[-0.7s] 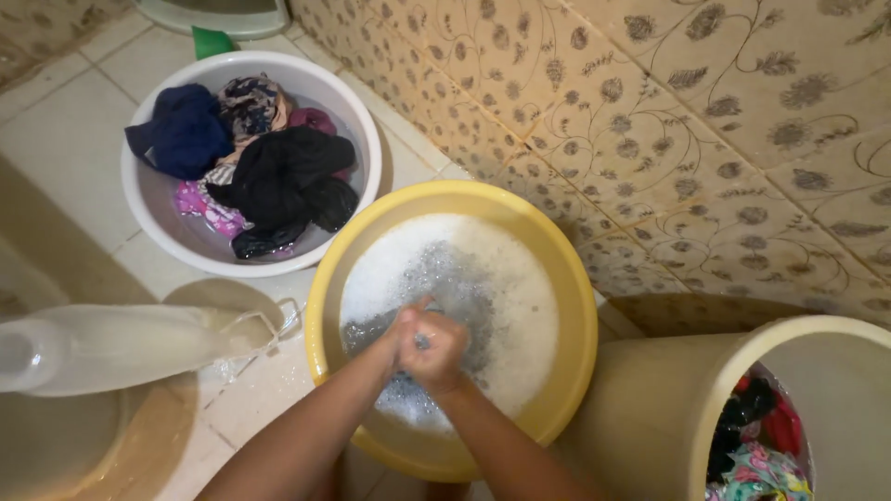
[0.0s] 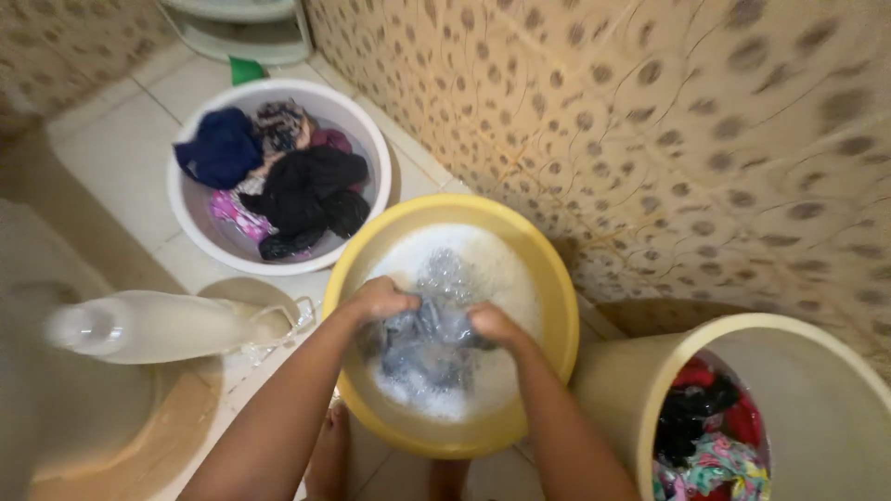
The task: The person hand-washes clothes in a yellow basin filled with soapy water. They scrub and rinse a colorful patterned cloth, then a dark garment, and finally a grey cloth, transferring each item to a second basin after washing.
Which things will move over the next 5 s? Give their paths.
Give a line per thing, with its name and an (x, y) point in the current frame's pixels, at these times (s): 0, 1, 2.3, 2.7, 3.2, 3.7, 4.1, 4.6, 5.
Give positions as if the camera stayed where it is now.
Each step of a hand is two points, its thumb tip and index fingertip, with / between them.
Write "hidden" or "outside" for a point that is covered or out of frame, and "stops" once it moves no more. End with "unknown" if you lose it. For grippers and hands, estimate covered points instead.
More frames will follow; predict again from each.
grey cloth with red trim: (432, 334) (447, 317) (442, 328) (439, 323) (467, 329) (493, 285) (476, 322) (467, 314) (449, 280)
left hand: (412, 304)/(401, 302) (464, 285)/(453, 308) (442, 260)/(447, 256) (439, 245)/(467, 259) (487, 276)/(499, 290) (448, 257)/(466, 275) (475, 253)/(492, 266) (483, 265)/(491, 265) (416, 231)/(421, 235)
right hand: (466, 323)/(459, 326) (505, 234)/(491, 251) (463, 286)/(449, 279) (442, 254)/(440, 287) (498, 247)/(509, 219) (578, 223)/(564, 215) (497, 240)/(494, 263) (485, 338)/(479, 320) (497, 264)/(496, 268)

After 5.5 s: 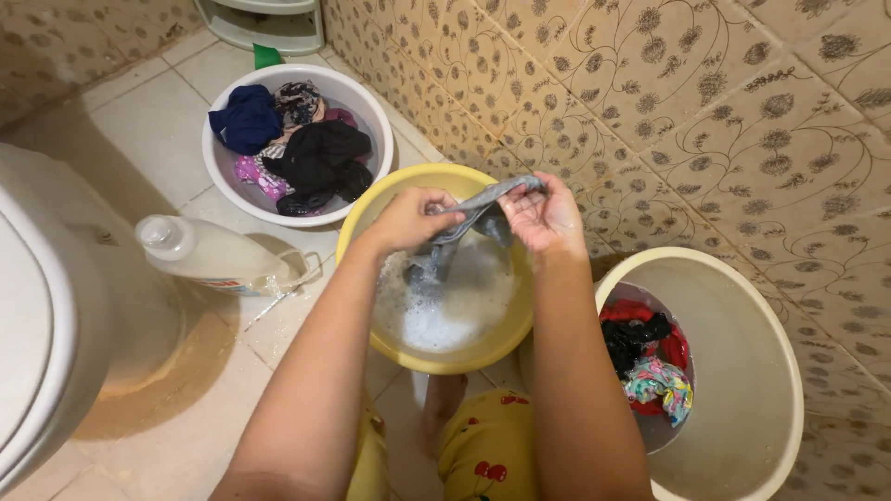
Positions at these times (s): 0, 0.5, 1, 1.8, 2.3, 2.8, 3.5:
grey cloth with red trim: (462, 225) (442, 226) (438, 258) (433, 250) (434, 272) (424, 276) (424, 271)
left hand: (456, 217)/(455, 215) (442, 170)/(458, 183) (446, 190)/(464, 202) (435, 215)/(421, 222) (385, 275)/(395, 261) (435, 225)/(446, 238) (397, 272)/(389, 262)
right hand: (535, 174)/(535, 183) (471, 204)/(486, 162) (429, 180)/(438, 206) (483, 177)/(488, 197) (428, 330)/(430, 325) (440, 221)/(447, 213) (424, 283)/(442, 258)

